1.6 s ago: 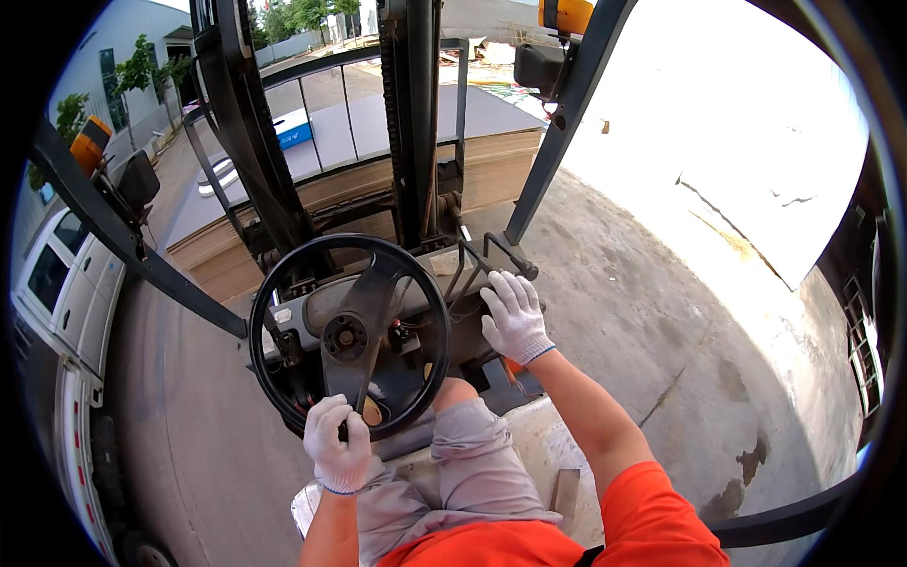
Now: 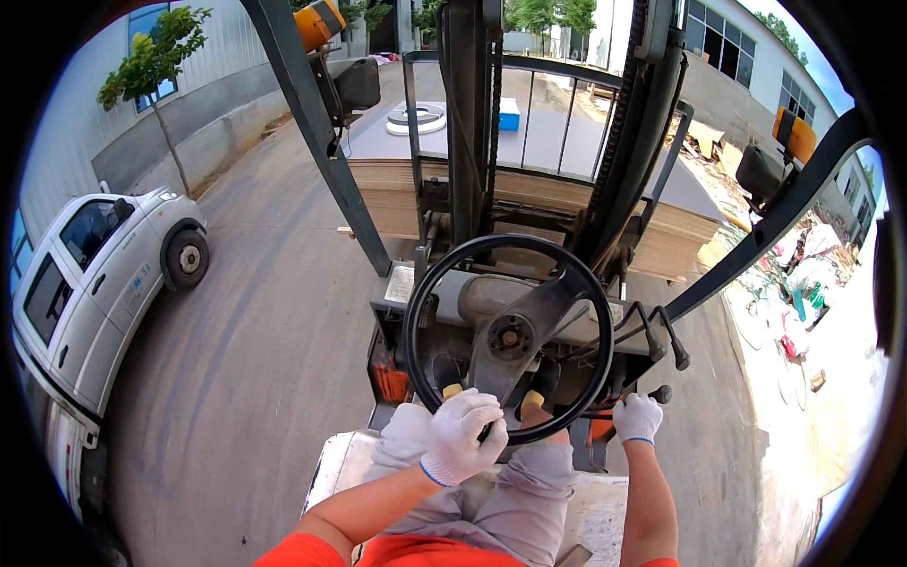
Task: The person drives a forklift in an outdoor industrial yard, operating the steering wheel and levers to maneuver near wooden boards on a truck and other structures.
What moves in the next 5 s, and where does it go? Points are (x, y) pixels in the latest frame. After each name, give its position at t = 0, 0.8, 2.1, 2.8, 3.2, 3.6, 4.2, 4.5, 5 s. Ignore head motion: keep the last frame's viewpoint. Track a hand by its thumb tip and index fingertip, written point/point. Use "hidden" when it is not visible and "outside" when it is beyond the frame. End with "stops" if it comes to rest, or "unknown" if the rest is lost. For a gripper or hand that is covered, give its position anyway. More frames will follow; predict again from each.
black steering wheel: (509, 337) (526, 167) (533, 97) (534, 85) (534, 79) (533, 75) (537, 69) stops
black gear lever with round knob: (629, 415) (614, 251) (580, 139) (572, 117) (569, 109) (563, 95) (559, 77) stops
bent black hydraulic lever: (677, 352) (677, 352) (677, 352) (677, 352) (677, 352) (677, 352) (564, 70) stops
left hand: (498, 420)/(500, 415) (587, 163)/(585, 160) (520, 82)/(518, 83) (534, 71)/(532, 72) (533, 67)/(532, 68) (531, 64)/(530, 65) (536, 59)/(534, 60) stops
right hand: (622, 402)/(629, 407) (605, 240)/(610, 243) (574, 133)/(577, 134) (568, 111)/(570, 112) (564, 103)/(566, 104) (559, 90)/(561, 90) (559, 69)/(562, 70) stops

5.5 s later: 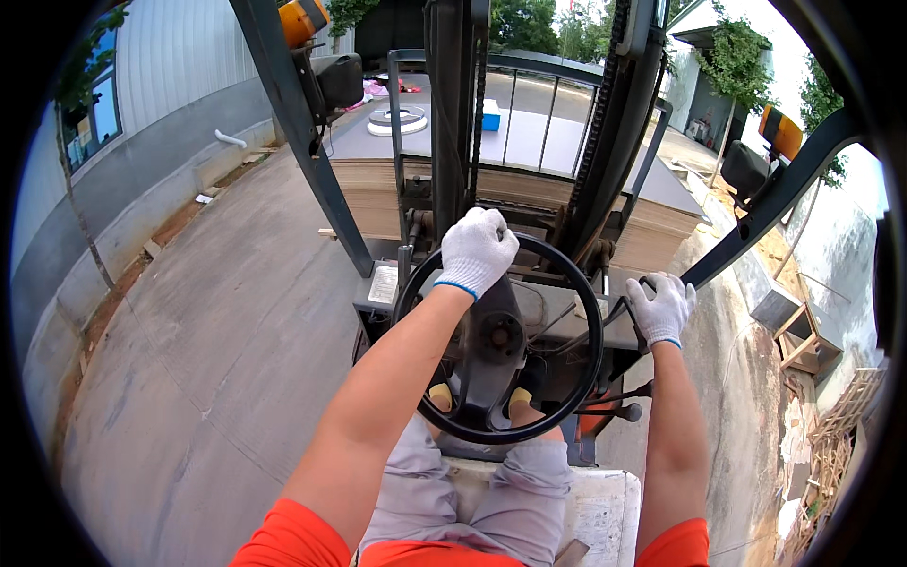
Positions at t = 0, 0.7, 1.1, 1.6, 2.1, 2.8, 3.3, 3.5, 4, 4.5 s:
black steering wheel: (497, 336) (487, 176) (482, 137) (479, 108) (476, 88) (492, 78) (499, 69) stops
bent black hydraulic lever: (667, 302) (592, 177) (565, 146) (543, 115) (527, 95) (530, 82) stops
left hand: (507, 233)/(499, 234) (489, 127)/(485, 128) (488, 102)/(485, 103) (506, 91)/(503, 91) (503, 81)/(501, 82) (490, 65)/(487, 66) (502, 75)/(500, 74) (517, 75)/(516, 75) (506, 61)/(504, 62) (497, 61)/(496, 62)
right hand: (629, 284)/(649, 282) (567, 168)/(583, 168) (551, 140)/(555, 143) (533, 110)/(536, 112) (520, 91)/(522, 93) (524, 80)/(526, 81) stops

